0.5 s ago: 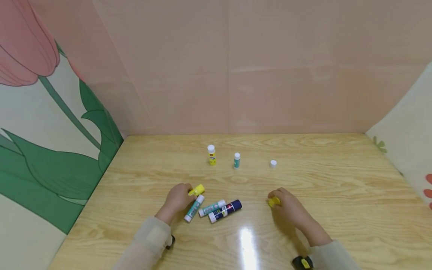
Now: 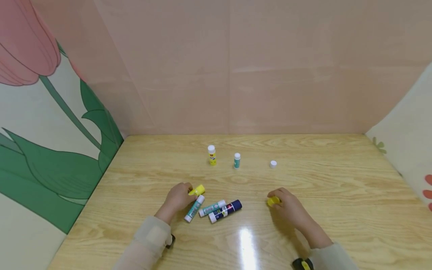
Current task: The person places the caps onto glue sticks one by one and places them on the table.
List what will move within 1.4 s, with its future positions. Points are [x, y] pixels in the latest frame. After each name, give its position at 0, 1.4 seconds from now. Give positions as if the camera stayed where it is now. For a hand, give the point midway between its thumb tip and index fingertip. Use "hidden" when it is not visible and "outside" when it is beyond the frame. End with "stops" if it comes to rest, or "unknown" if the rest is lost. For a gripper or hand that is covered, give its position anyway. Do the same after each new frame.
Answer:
yellow glue stick cap: [273, 201] [266, 192]
left hand: [206, 194] [207, 172]
right hand: [282, 201] [277, 193]

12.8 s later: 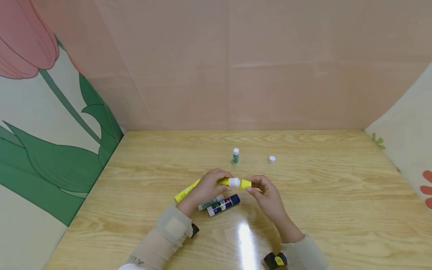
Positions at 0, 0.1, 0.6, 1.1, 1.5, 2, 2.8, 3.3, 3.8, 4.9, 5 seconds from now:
yellow glue stick with dark label: [229, 182] [229, 182] [229, 184] [228, 186] [228, 187] [229, 189] [230, 190] [233, 190] [233, 190] [232, 186] [232, 186]
left hand: [244, 183] [244, 184] [244, 185] [244, 187] [244, 189] [244, 191] [246, 191] [249, 191] [251, 191] [248, 187] [247, 187]
right hand: [259, 185] [259, 185] [257, 186] [256, 187] [254, 189] [253, 191] [253, 191] [254, 191] [255, 191] [260, 189] [260, 189]

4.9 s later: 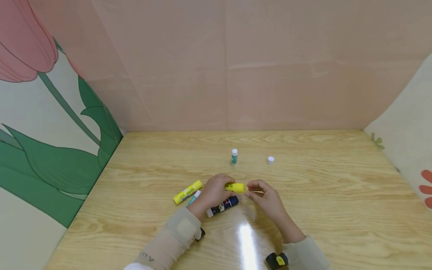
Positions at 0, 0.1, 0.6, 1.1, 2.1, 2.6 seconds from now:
right hand: [258, 190] [259, 190] [264, 188] [267, 186] [273, 181] [276, 177]

